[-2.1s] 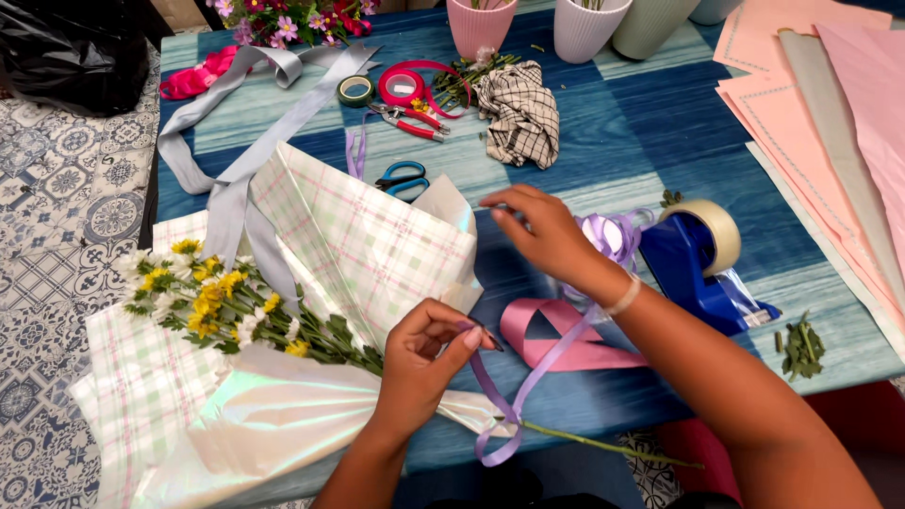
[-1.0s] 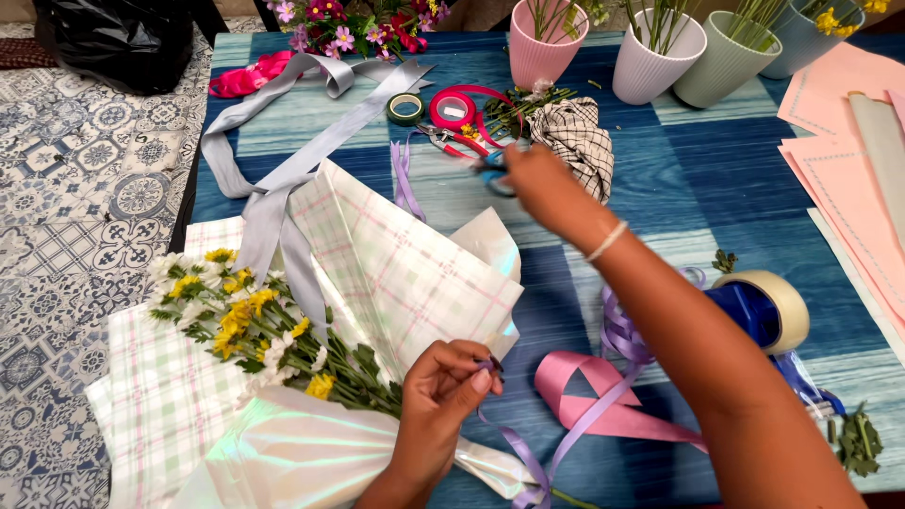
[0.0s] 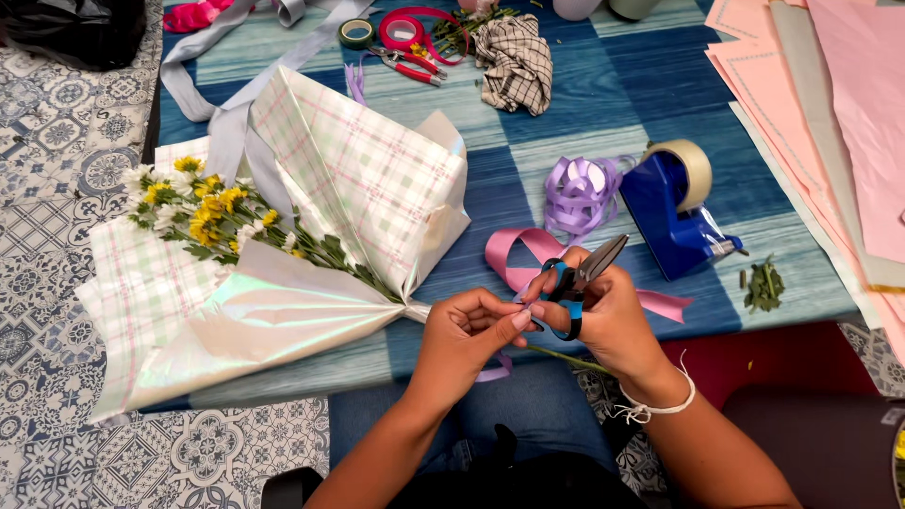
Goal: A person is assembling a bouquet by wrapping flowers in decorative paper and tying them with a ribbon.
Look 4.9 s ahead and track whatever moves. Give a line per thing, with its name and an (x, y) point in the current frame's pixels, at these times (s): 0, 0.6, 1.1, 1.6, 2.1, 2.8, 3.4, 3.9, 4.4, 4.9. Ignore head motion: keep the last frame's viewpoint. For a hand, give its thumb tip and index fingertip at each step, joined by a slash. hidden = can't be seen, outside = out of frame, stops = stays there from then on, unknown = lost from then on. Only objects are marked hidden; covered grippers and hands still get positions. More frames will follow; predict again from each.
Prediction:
blue-handled scissors: (577, 283) (602, 289) (614, 279) (619, 276) (594, 305) (555, 327) (556, 329) (562, 330) (603, 329) (666, 316)
length of purple ribbon: (509, 346) (528, 353) (538, 348) (530, 351) (509, 343) (518, 347) (522, 345) (531, 324) (539, 316) (553, 313)
left hand: (532, 318)/(526, 311) (532, 329)/(530, 329) (545, 326)/(540, 323) (543, 327)/(545, 323) (526, 289)/(522, 281) (540, 296)/(531, 294) (546, 298)/(539, 296) (536, 292)/(527, 290) (535, 289)/(527, 291) (555, 304)/(545, 307)
right hand: (524, 305)/(547, 288) (540, 318)/(560, 300) (547, 315)/(566, 298) (552, 304)/(573, 289) (552, 327)/(568, 305) (527, 353)/(563, 341) (524, 354)/(555, 343) (529, 354)/(561, 347) (552, 344)/(570, 333) (584, 313)/(616, 306)

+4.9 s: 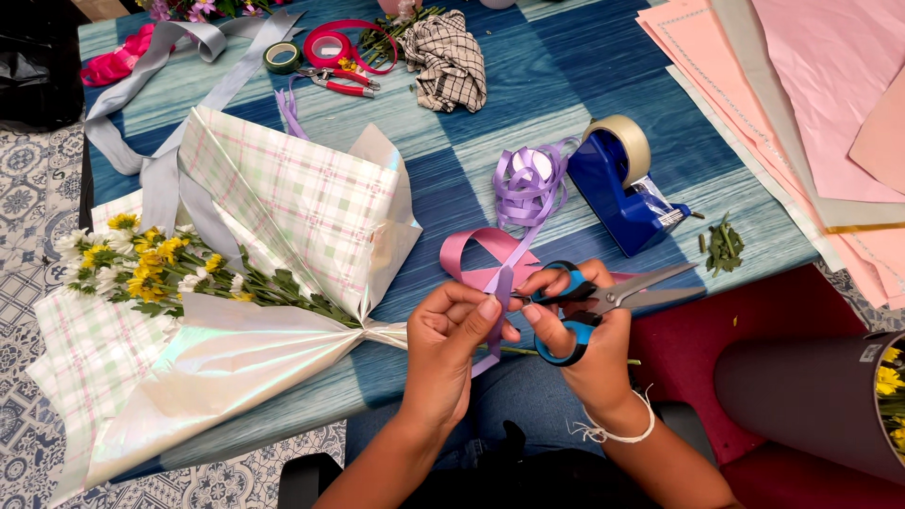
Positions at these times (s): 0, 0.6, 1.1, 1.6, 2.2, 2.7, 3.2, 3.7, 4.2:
blue-handled scissors: (597, 303) (606, 290) (606, 295) (603, 296) (604, 297) (569, 282) (508, 325) stops
length of purple ribbon: (498, 314) (519, 307) (512, 314) (518, 306) (513, 318) (464, 350) (455, 359) (458, 357) (466, 356)
left hand: (497, 304)/(489, 309) (511, 323)/(497, 328) (510, 325)/(507, 327) (512, 317)/(506, 326) (518, 327)/(513, 312) (479, 313)/(482, 311) (471, 304)/(472, 300) (478, 304)/(475, 303) (486, 300)/(484, 301)
right hand: (528, 309)/(559, 296) (538, 305)/(560, 293) (526, 310)/(562, 294) (524, 306)/(562, 295) (527, 305)/(565, 293) (513, 307)/(543, 289) (485, 355)/(525, 333) (480, 354)/(519, 337) (481, 353)/(514, 342)

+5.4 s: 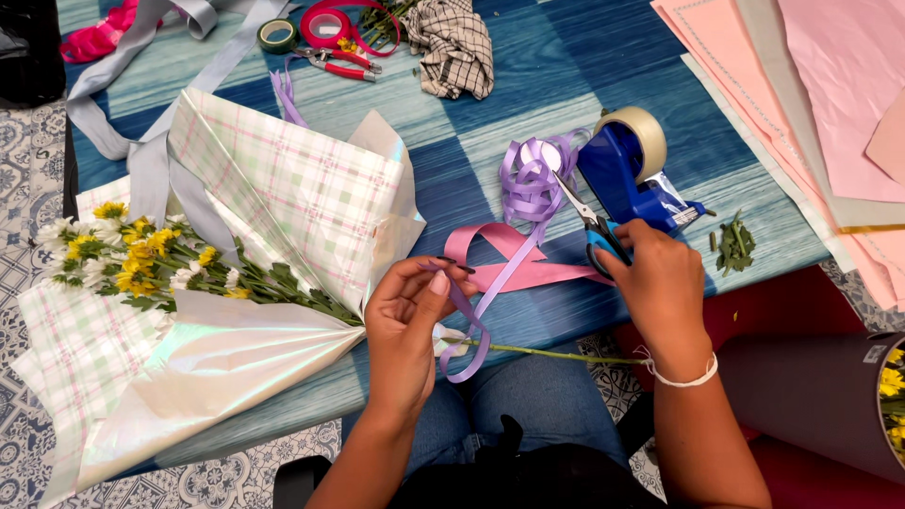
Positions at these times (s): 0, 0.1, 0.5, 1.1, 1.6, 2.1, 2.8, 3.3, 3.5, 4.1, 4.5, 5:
length of purple ribbon: (477, 332) (478, 331) (479, 334) (474, 331) (422, 338) (384, 363) (354, 375) (351, 356) (357, 347) (357, 364) (377, 406) (396, 373)
left hand: (444, 275)/(445, 263) (444, 277)/(444, 264) (452, 285)/(447, 270) (452, 303)/(419, 289) (288, 339)/(237, 332) (297, 410)/(291, 380) (273, 415)/(264, 397) (303, 386)/(290, 356) (307, 386)/(290, 352) (341, 368)/(341, 348) (354, 390)/(346, 388) (373, 375)/(369, 373)
right hand: (602, 253)/(620, 237) (602, 255)/(621, 236) (599, 256)/(607, 247) (488, 345)/(478, 340) (547, 322)/(540, 319) (421, 338)/(426, 343) (417, 337)/(412, 343) (399, 348)/(397, 351) (420, 325)/(413, 327) (394, 365)/(382, 352) (392, 367)/(390, 365) (393, 353)/(391, 330)

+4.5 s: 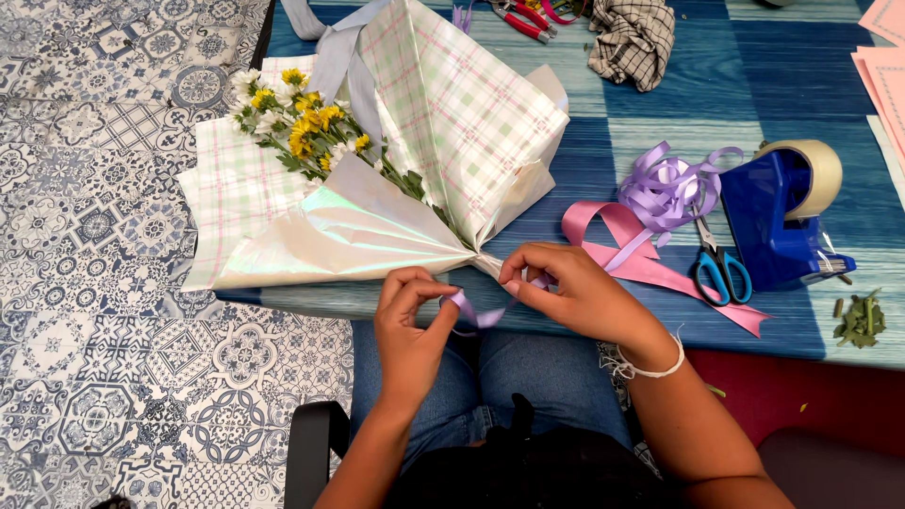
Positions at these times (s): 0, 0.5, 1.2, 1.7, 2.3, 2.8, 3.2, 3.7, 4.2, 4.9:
length of purple ribbon: (478, 315) (491, 300) (491, 275) (530, 260) (525, 252) (512, 247) (533, 250) (509, 241) (520, 262) (508, 270)
left hand: (457, 296)/(453, 290) (470, 294)/(467, 291) (484, 275)/(478, 265) (497, 283)/(481, 270) (511, 291)/(482, 264) (463, 261)/(469, 264) (492, 268)/(485, 250) (474, 259)/(481, 258) (484, 295)/(489, 272) (503, 278)/(504, 267)
right hand: (508, 284)/(505, 283) (497, 280)/(499, 261) (526, 266)/(504, 270) (550, 211)/(540, 220) (519, 227)/(512, 220) (531, 209)/(526, 204) (545, 200)/(540, 198) (528, 210)/(523, 206) (579, 244)/(574, 236) (537, 262)/(533, 257)

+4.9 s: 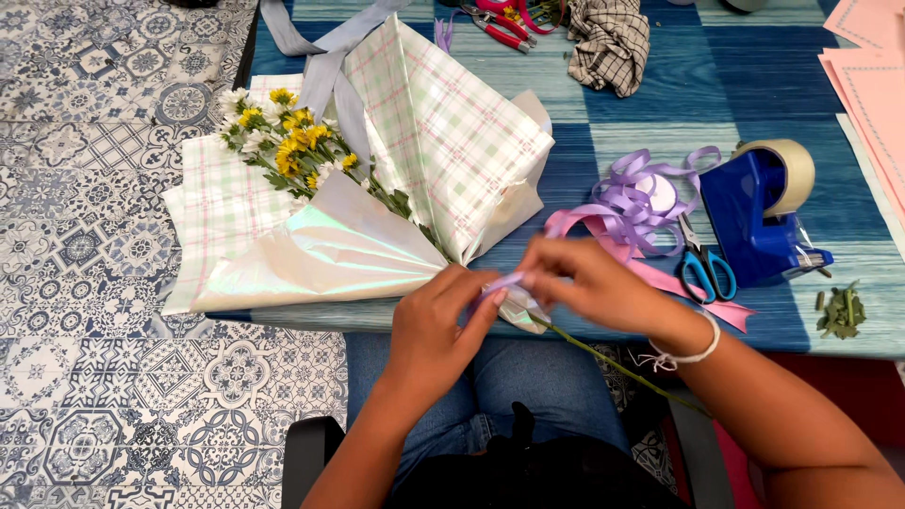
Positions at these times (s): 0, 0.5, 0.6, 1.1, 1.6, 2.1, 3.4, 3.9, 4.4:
length of purple ribbon: (502, 283) (475, 299) (488, 285) (471, 290) (479, 288) (467, 314) (448, 304) (456, 304) (442, 306)
left hand: (497, 291)/(497, 280) (455, 313)/(455, 296) (458, 307)/(456, 294) (468, 303)/(461, 286) (457, 310)/(456, 315) (468, 317)/(464, 318) (386, 317)/(382, 326) (383, 312)/(374, 318) (369, 309)/(355, 327)
right hand: (529, 273)/(525, 268) (510, 272)/(512, 271) (495, 274)/(495, 271) (485, 276)/(482, 296) (478, 275)/(479, 283) (495, 309)/(495, 284) (498, 269)/(502, 258) (506, 210)/(505, 210) (496, 242)/(490, 235)

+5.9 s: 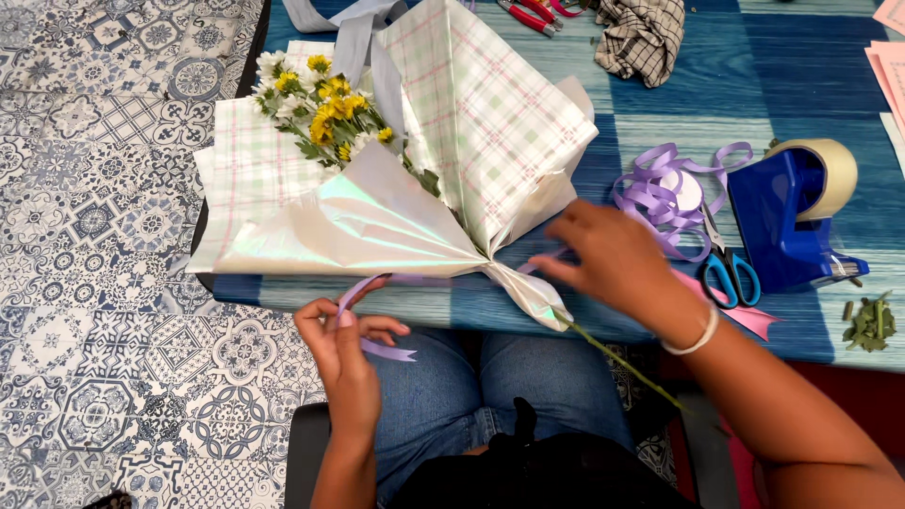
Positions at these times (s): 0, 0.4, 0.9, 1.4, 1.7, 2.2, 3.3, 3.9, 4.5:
length of purple ribbon: (410, 283) (484, 273) (476, 267) (519, 238) (511, 246) (525, 233) (507, 245) (507, 236) (517, 226)
left hand: (346, 312)/(344, 317) (401, 300)/(403, 299) (424, 313)/(441, 301) (481, 266)/(492, 268) (490, 246)/(511, 238) (514, 250)/(511, 196) (511, 241)/(515, 200) (505, 244)/(506, 199) (497, 221)/(497, 219)
right hand: (534, 267)/(555, 245) (556, 198)/(581, 217) (596, 170)/(590, 192) (575, 203)/(577, 220) (575, 203)/(575, 219) (557, 242)/(563, 254) (513, 230)/(497, 237) (522, 216)/(521, 216) (544, 211)/(545, 211)

